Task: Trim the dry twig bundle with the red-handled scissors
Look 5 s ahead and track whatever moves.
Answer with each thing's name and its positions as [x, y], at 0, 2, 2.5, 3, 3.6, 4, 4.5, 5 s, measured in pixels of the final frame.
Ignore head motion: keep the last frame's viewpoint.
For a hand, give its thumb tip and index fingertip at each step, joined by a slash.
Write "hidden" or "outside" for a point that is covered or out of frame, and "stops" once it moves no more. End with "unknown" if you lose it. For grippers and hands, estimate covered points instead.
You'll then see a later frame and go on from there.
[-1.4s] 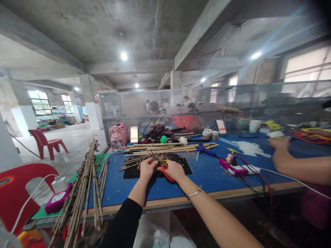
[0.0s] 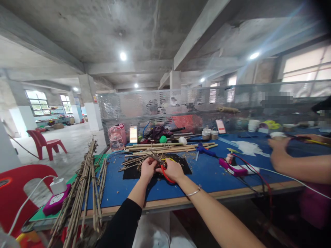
red-handled scissors: [162, 165] hidden [168, 160] [169, 158] [162, 165] stops
small dry twig bundle: [154, 159] [153, 158] [148, 158] [155, 143] [154, 159] stops
left hand: [158, 161]/[156, 160] [156, 160]/[155, 160] [151, 159]/[154, 159] [159, 144]/[159, 143] [157, 159]/[157, 158] [156, 161]/[159, 162] stops

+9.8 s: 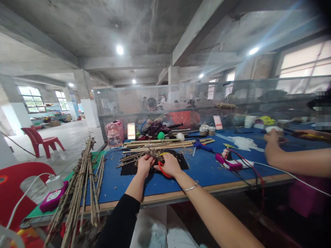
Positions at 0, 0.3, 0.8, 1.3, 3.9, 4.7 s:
red-handled scissors: [159, 161] [159, 161] [159, 161] [160, 163] [177, 154] [165, 156]
small dry twig bundle: [153, 156] [153, 156] [152, 156] [152, 157] hidden [158, 160]
left hand: [155, 156]/[154, 156] [156, 156]/[154, 155] [156, 157]/[155, 156] [156, 157]/[154, 157] [161, 159]/[160, 161] [159, 160]/[160, 162]
right hand: [157, 166]/[163, 159] [157, 165]/[163, 157] [156, 165]/[163, 160] [157, 166]/[163, 162] [172, 148]/[172, 153] [163, 157]/[166, 158]

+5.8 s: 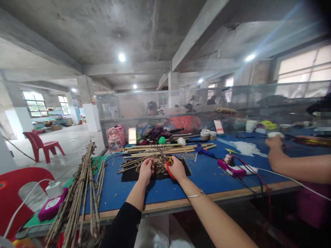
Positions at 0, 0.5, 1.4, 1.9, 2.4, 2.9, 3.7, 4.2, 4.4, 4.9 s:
right hand: [166, 164]/[169, 164] [165, 167]/[166, 163] [164, 168]/[165, 168] [165, 168]/[166, 169] [159, 170]/[165, 165] stops

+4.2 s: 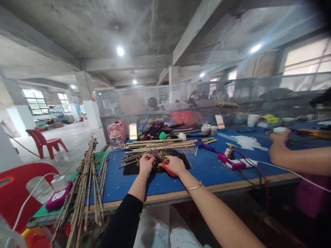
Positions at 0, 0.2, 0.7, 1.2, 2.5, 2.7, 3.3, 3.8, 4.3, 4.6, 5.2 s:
red-handled scissors: [163, 163] [164, 162] [164, 162] [163, 163] [182, 152] [191, 150] [169, 157] [164, 160] stops
left hand: [156, 156]/[150, 158] [155, 155]/[149, 157] [155, 156]/[149, 157] [155, 157]/[149, 157] [166, 164]/[167, 164] [155, 157]/[157, 154] [154, 156]/[154, 154] [158, 157]/[157, 156] stops
right hand: [160, 164]/[167, 163] [160, 163]/[167, 162] [160, 165]/[166, 161] [160, 166]/[166, 163] [178, 147]/[179, 153] [183, 146]/[186, 151] [165, 158]/[169, 158] [161, 165]/[167, 157] stops

